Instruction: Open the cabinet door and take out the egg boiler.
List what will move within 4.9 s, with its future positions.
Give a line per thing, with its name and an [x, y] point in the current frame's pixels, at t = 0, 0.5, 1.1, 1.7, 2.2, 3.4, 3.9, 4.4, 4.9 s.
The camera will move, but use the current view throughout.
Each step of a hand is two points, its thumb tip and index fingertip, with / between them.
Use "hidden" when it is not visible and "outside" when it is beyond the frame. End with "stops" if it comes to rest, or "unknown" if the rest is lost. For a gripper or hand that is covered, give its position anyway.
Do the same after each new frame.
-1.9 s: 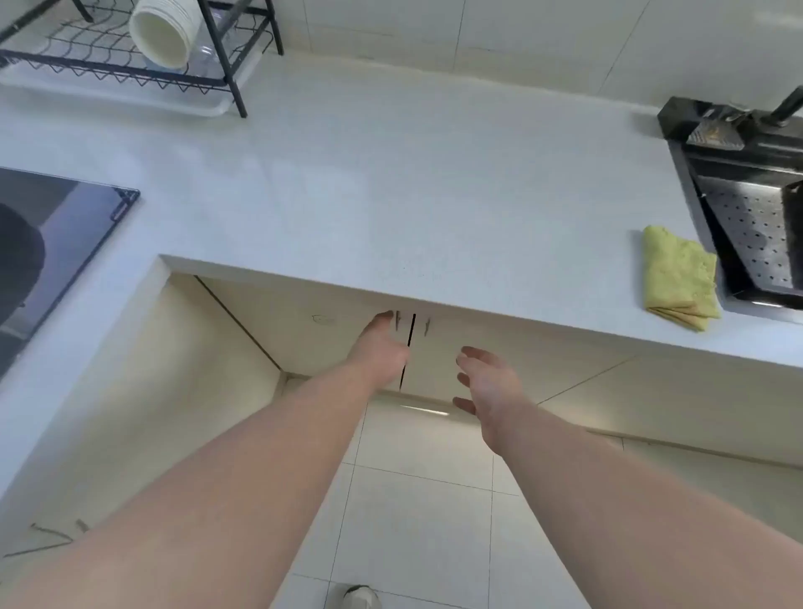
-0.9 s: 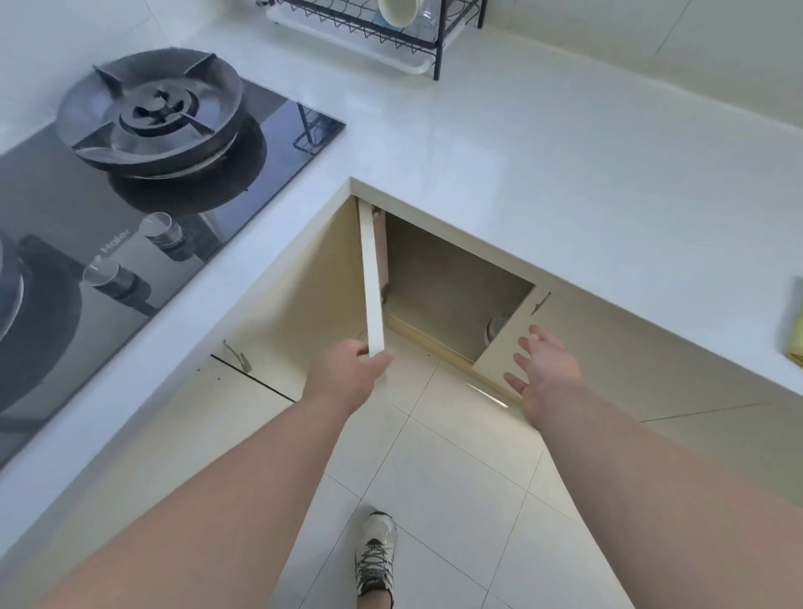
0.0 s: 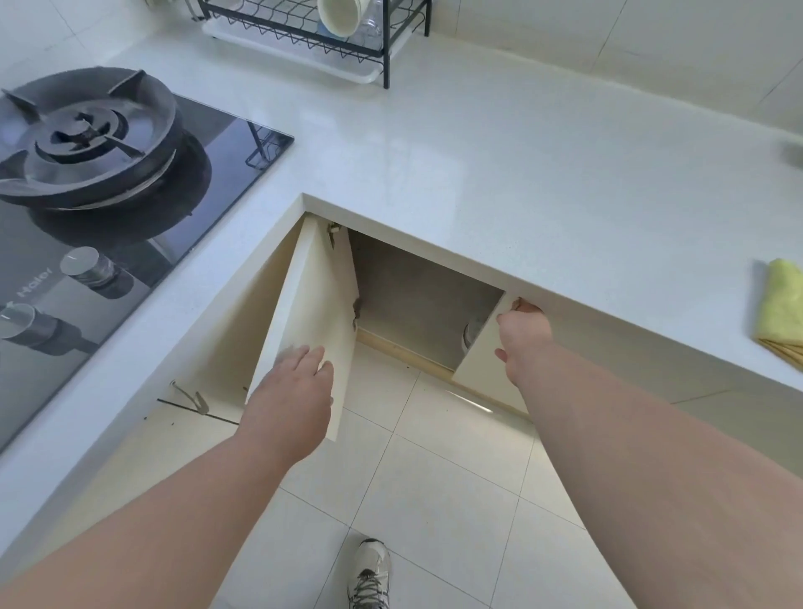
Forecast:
cream cabinet door: [311, 320] [368, 312] stops
cream cabinet door: [596, 364] [583, 393] [614, 465] [588, 426] stops
black power plug with cord: hidden [559, 356] [559, 356] [559, 356] [559, 356] [559, 356] [559, 356] [559, 356] [532, 370]
left hand: [323, 393]/[321, 366] [341, 405]/[348, 388] [466, 425]/[451, 401] [529, 399]/[489, 363] [478, 346]/[445, 331] [499, 323]/[471, 307] [483, 307]/[470, 304] [464, 305]/[452, 312] [458, 310]/[448, 320]
right hand: [505, 324]/[507, 308] [521, 397]/[503, 383] [695, 608]/outside [762, 448]/[744, 456] [633, 388]/[632, 383] [543, 365]/[537, 365] [527, 369]/[519, 373] [510, 363]/[511, 363] [511, 373]/[512, 371]

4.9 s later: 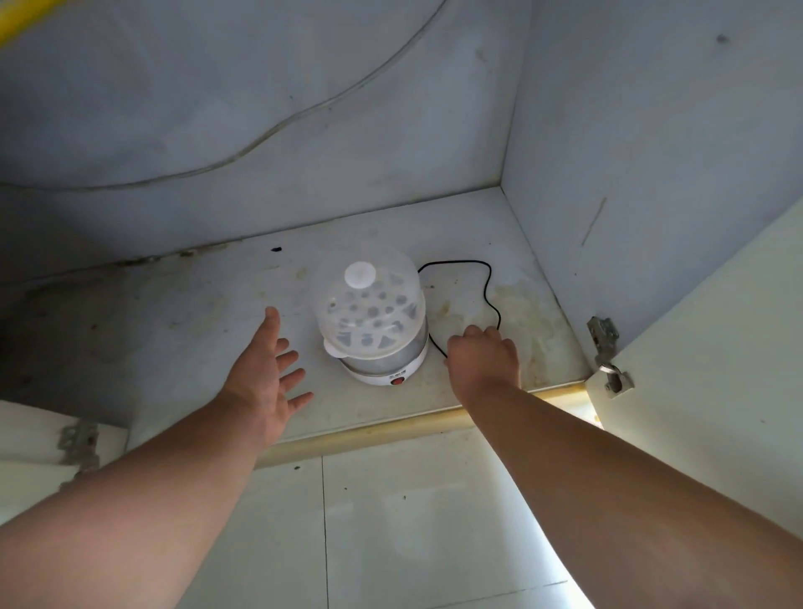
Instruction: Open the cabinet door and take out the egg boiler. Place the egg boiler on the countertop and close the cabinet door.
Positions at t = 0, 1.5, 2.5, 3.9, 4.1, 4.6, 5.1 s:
white egg boiler with clear lid: [373, 318] [372, 315] [349, 321] hidden hidden hidden hidden
black power plug with cord: [467, 314] [455, 301] [439, 307] hidden hidden hidden hidden
left hand: [275, 310]/[291, 340] [314, 306]/[316, 323] [279, 312]/[318, 340] unknown
right hand: [460, 357]/[459, 353] [429, 311]/[424, 329] [405, 279]/[393, 315] unknown

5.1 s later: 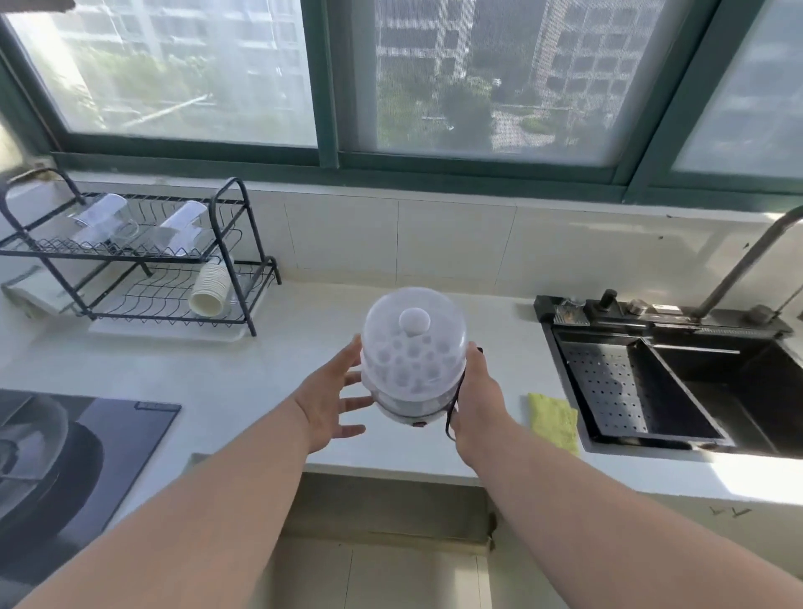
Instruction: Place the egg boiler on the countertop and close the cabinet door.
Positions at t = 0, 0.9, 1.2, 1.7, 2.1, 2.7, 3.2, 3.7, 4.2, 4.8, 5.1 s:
cream cabinet door: [261, 584] [261, 584] [261, 584] [261, 584] [261, 584] [261, 584] [221, 583] [222, 566] [274, 521] [291, 512] [296, 509]
cream cabinet door: [514, 571] [514, 571] [514, 571] [514, 571] [514, 571] [514, 571] [514, 571] [514, 571] [514, 571] [516, 592] [477, 570]
white egg boiler with clear lid: [413, 355] [383, 349] stops
black power plug with cord: [454, 408] [439, 372] [441, 373] [442, 386] stops
left hand: [365, 331]/[379, 355] [345, 327]/[356, 351] [350, 335]/[356, 354] [345, 336]/[351, 354] [324, 341]/[336, 364] [294, 487]/[308, 494] outside/[171, 600] outside [323, 547]/[297, 557] [342, 517]/[334, 534] [346, 506]/[342, 528]
right hand: [462, 347]/[435, 360] [413, 344]/[402, 359] [417, 342]/[404, 360] [439, 346]/[422, 374] [449, 354]/[436, 376] [478, 434]/[470, 455] [406, 499]/[398, 524] [418, 507]/[406, 534] [550, 534]/[536, 557] outside outside

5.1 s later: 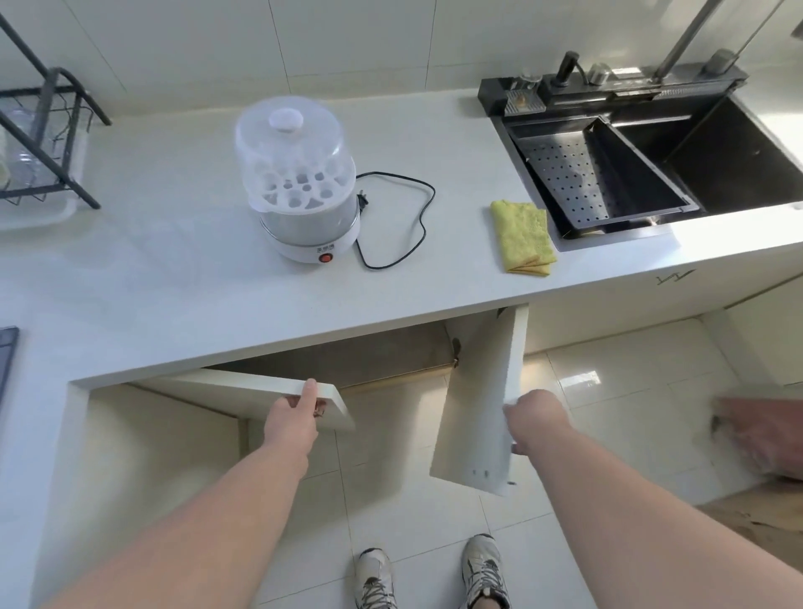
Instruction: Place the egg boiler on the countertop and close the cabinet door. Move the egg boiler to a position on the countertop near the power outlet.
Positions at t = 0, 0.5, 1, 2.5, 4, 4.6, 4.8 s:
cream cabinet door: [251, 398] [254, 386] [248, 384] [278, 359] hidden hidden hidden
cream cabinet door: [483, 402] [411, 358] [414, 351] [416, 329] hidden hidden hidden
black power plug with cord: [394, 217] [394, 217] [394, 217] [394, 217] [387, 209] [389, 160] [390, 152]
left hand: [309, 379]/[312, 401] [313, 365]/[324, 378] [347, 381]/[325, 355] [197, 170]/[217, 208] [201, 155]/[236, 194] [216, 142]/[250, 186] [217, 137]/[249, 183]
right hand: [512, 424]/[513, 428] [417, 341]/[419, 352] [414, 331]/[407, 344] [420, 148]/[400, 189] [365, 192]/[378, 201] [397, 140]/[389, 153] [399, 132]/[392, 142]

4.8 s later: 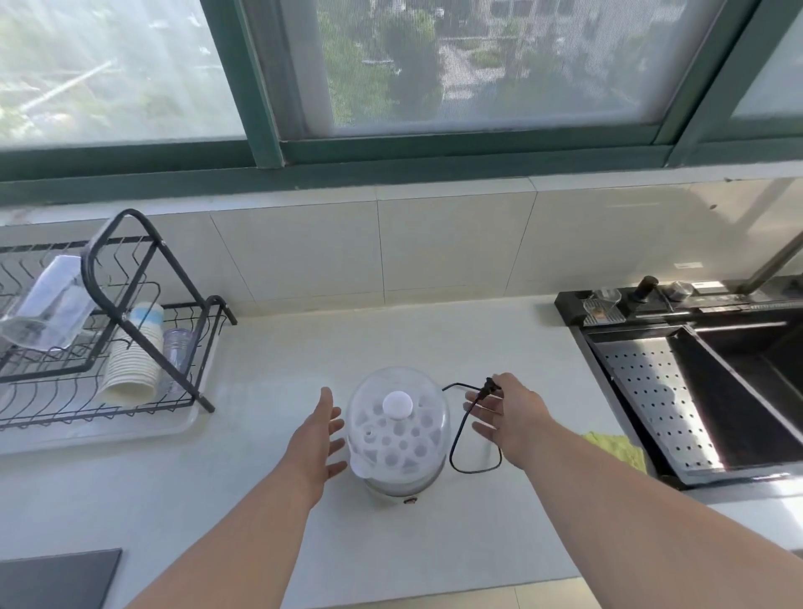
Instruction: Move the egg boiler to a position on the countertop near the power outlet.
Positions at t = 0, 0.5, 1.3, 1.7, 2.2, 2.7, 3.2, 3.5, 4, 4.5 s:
white egg boiler with clear lid: [398, 433] [398, 433] [398, 433] [400, 406] [501, 329] outside outside outside outside outside
black power plug with cord: [482, 402] [478, 417] [465, 406] [454, 424] [556, 399] outside outside hidden outside outside
left hand: [329, 388]/[346, 413] [323, 391]/[341, 417] [340, 382]/[369, 414] [351, 350]/[378, 388] [457, 258]/[473, 306] outside/[769, 377] outside unknown
right hand: [491, 383]/[483, 390] [471, 397]/[462, 410] [431, 401]/[422, 419] [424, 381]/[420, 394] [544, 313]/[529, 328] outside outside unknown

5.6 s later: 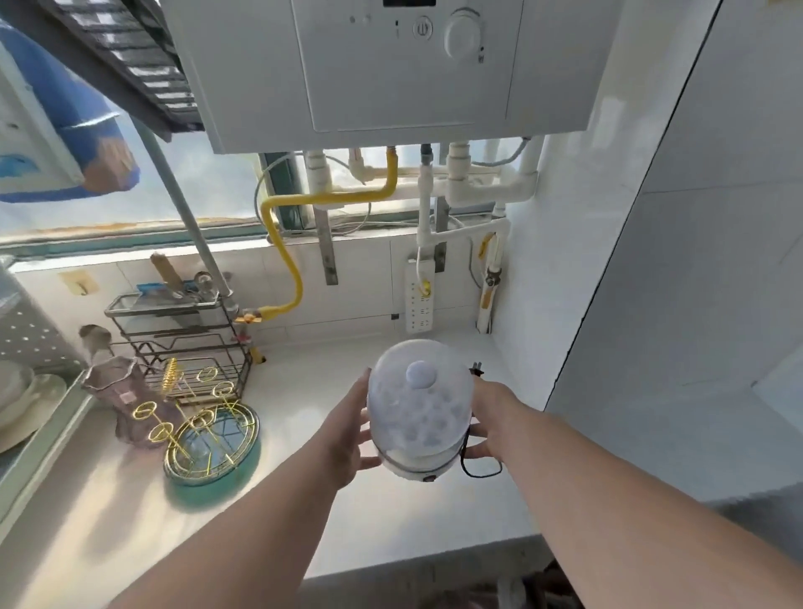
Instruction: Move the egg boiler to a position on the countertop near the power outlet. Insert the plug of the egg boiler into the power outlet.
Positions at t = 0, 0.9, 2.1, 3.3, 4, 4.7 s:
black power plug with cord: [477, 408] [453, 380] [459, 345] [427, 313] stops
left hand: [379, 365]/[391, 387] [376, 365]/[389, 385] [388, 304]/[389, 320] [402, 284]/[405, 259] [409, 285]/[405, 259] [405, 298]/[409, 259]
right hand: [447, 387]/[444, 396] [422, 382]/[423, 391] [456, 335]/[447, 349] [428, 313]/[430, 326] [429, 321]/[428, 322] [420, 309]/[428, 320]

